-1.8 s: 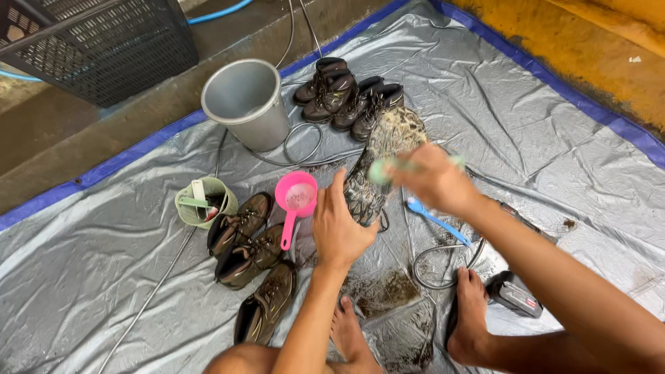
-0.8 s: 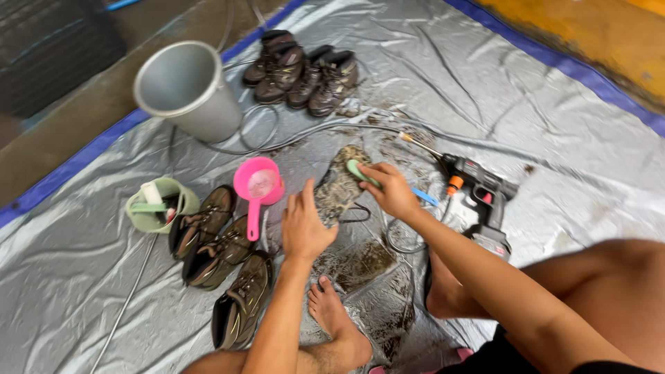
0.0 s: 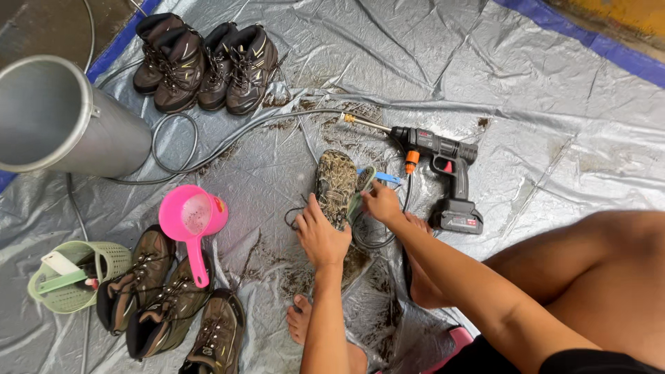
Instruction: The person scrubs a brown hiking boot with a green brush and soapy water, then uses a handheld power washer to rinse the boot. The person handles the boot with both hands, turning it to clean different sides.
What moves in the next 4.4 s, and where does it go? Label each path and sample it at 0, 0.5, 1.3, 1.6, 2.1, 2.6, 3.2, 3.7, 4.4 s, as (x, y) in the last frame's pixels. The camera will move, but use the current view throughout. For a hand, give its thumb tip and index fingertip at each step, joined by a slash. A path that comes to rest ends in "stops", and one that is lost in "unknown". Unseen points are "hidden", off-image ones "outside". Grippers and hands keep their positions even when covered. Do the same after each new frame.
brown hiking boot: (336, 189) (338, 188) (289, 207) (269, 217) stops
green scrub brush: (362, 187) (364, 185) (364, 185) (328, 184) (292, 181) (248, 222) (238, 239) (229, 251) (227, 264)
black handheld power washer: (441, 156) (439, 153) (391, 128) (368, 135) (337, 160) (336, 247) (327, 272) (292, 324) (282, 313)
left hand: (347, 226)/(312, 197) (347, 223)/(314, 196) (283, 214)/(261, 215) (337, 193)/(328, 187) (308, 178)/(301, 178) (243, 201)/(248, 195) (231, 223)/(238, 214) (228, 242)/(229, 236) (224, 252)/(224, 245)
right hand: (359, 192)/(368, 183) (443, 171)/(462, 169) (385, 149)/(398, 144) (378, 148)/(388, 150) (361, 174)/(373, 175) (393, 220)/(391, 203) (393, 234)/(398, 219) (363, 270)/(367, 250) (361, 259)/(368, 235)

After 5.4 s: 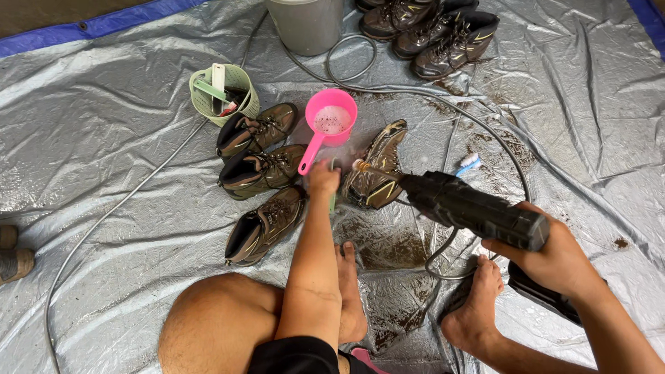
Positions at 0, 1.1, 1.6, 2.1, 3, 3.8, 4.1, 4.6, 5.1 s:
brown hiking boot: (376, 166) (403, 141) (403, 146) (405, 144) (374, 125) (382, 146) (381, 145) stops
black handheld power washer: (476, 212) (553, 223) (522, 210) (495, 196) (496, 156) (516, 170) (493, 160) (507, 165) (511, 181)
left hand: (339, 169)/(331, 159) (407, 151)/(393, 119) (404, 122)/(402, 119) (404, 135)/(410, 120) (367, 109)/(383, 97) (371, 131)/(386, 117) (371, 130)/(384, 115) (375, 132)/(388, 112) (395, 159)/(386, 114)
right hand: (487, 245)/(500, 232) (550, 256)/(567, 255) (523, 246)/(547, 241) (514, 239)/(519, 213) (495, 186)/(510, 190) (523, 210)/(536, 214) (502, 194)/(514, 195) (520, 204)/(523, 195) (533, 217)/(549, 218)

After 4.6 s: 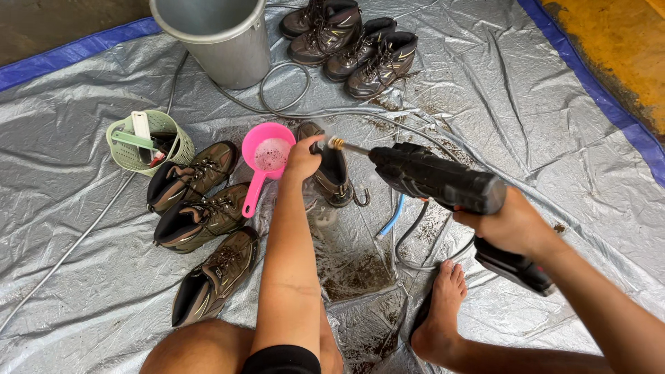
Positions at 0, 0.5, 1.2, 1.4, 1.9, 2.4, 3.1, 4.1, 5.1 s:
brown hiking boot: (324, 166) (325, 164) (327, 161) (322, 152) (329, 135) (321, 138) (322, 141) (340, 137) (337, 145)
black handheld power washer: (439, 181) (446, 196) (445, 212) (451, 218) (467, 199) (478, 186) (507, 202) (510, 209) (503, 215)
left hand: (315, 158)/(325, 135) (339, 183)/(323, 138) (343, 185)/(325, 136) (340, 185)/(333, 130) (338, 178)/(348, 130) (340, 181)/(339, 130) (354, 178)/(353, 134) (364, 189)/(368, 136) (351, 196)/(351, 139)
right hand: (456, 218)/(458, 208) (471, 229)/(485, 227) (501, 242)/(480, 203) (494, 245)/(483, 214) (490, 231)/(505, 231) (471, 215)/(481, 214) (506, 229)/(512, 237) (507, 231)/(511, 244) (499, 246)/(509, 251)

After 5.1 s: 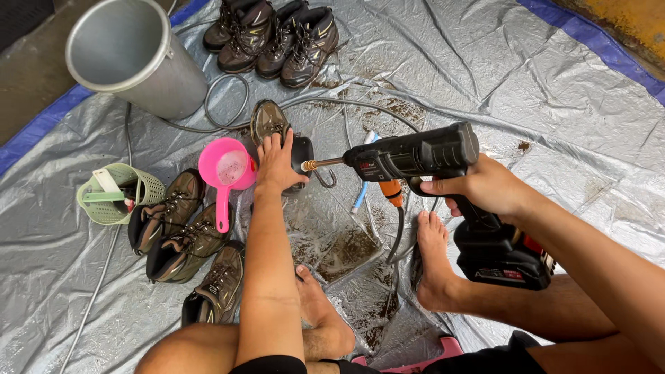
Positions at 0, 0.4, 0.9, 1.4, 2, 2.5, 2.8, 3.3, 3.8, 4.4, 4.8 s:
brown hiking boot: (279, 141) (286, 146) (285, 153) (288, 162) (283, 165) (277, 166) (279, 164) (277, 131) (281, 141) (310, 143) (300, 135)
black handheld power washer: (418, 158) (417, 160) (396, 171) (336, 169) (327, 174) (323, 180) (342, 175) (369, 173) (382, 189) (356, 195) (376, 183)
left hand: (308, 183)/(290, 131) (292, 161)/(289, 134) (288, 155)/(287, 133) (281, 152)/(278, 132) (280, 158)/(282, 147) (289, 179)/(272, 150) (298, 180)/(275, 146) (303, 177)/(289, 138) (313, 184)/(304, 151) (317, 141)/(294, 102) (289, 133)/(279, 109)
right hand: (421, 188)/(434, 189) (420, 191)/(431, 193) (396, 201)/(410, 205) (336, 192)/(352, 206) (328, 197)/(340, 206) (318, 203)/(330, 215) (344, 198)/(355, 202) (372, 200)/(379, 208) (385, 217)/(392, 224) (368, 227)/(375, 220) (374, 210)/(380, 223)

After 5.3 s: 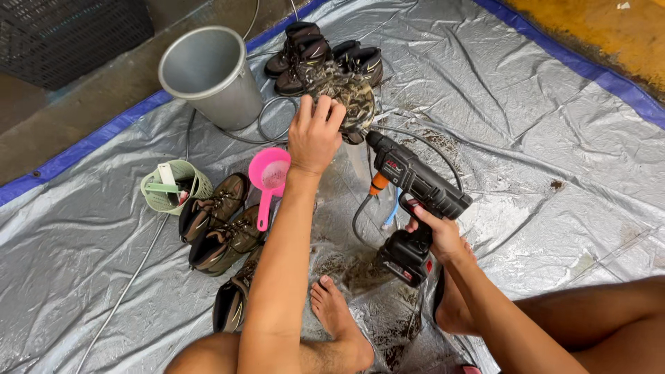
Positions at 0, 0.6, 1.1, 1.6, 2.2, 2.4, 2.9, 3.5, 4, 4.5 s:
brown hiking boot: (348, 107) (339, 123) (332, 159) (339, 154) (338, 161) (337, 161) (343, 161) (329, 172) (318, 168) (321, 167)
black handheld power washer: (420, 182) (418, 185) (403, 212) (412, 205) (423, 204) (421, 205) (437, 202) (427, 205) (405, 189) (401, 151)
left hand: (332, 109)/(334, 110) (337, 120)/(324, 102) (327, 142)/(308, 132) (319, 129)/(305, 118) (316, 140)/(305, 126) (313, 142)/(303, 127) (332, 150)/(304, 126) (343, 175)/(327, 174) (336, 178)/(327, 171) (361, 184)/(351, 181)
right hand: (414, 208)/(413, 216) (418, 215)/(416, 211) (401, 242)/(417, 259) (411, 223)/(405, 234) (419, 222)/(419, 233) (418, 225)/(420, 240) (436, 221)/(435, 229) (424, 225)/(429, 236) (409, 219)/(431, 238) (418, 173)/(430, 167)

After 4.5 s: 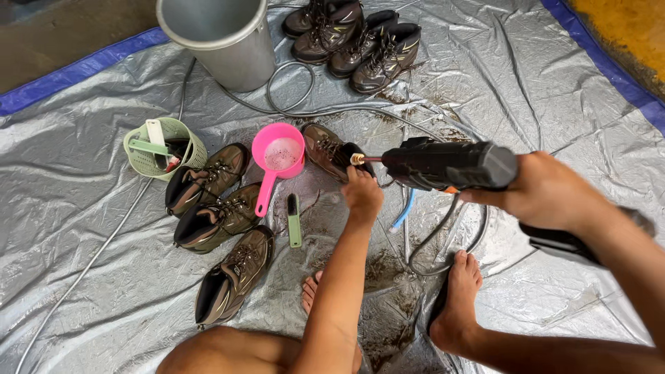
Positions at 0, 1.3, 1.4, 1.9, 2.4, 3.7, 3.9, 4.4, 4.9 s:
brown hiking boot: (335, 154) (333, 151) (333, 154) (341, 159) (337, 143) (354, 137) (353, 139) (344, 137) (333, 136)
black handheld power washer: (451, 167) (461, 170) (466, 169) (407, 170) (408, 176) (485, 216) (482, 208) (496, 223) (500, 224)
left hand: (376, 180)/(364, 174) (378, 169)/(361, 176) (356, 152)/(344, 157) (329, 149)/(333, 147) (343, 158)/(334, 131) (367, 189)/(364, 148) (365, 187)/(362, 148) (359, 186)/(350, 148) (351, 181)/(339, 148)
right hand: (469, 199)/(480, 193) (473, 203)/(487, 200) (479, 201)/(500, 209) (409, 197)/(428, 202) (406, 202)/(417, 218) (493, 251)/(524, 258) (490, 241)/(522, 245) (502, 263)/(529, 264) (507, 264)/(528, 266)

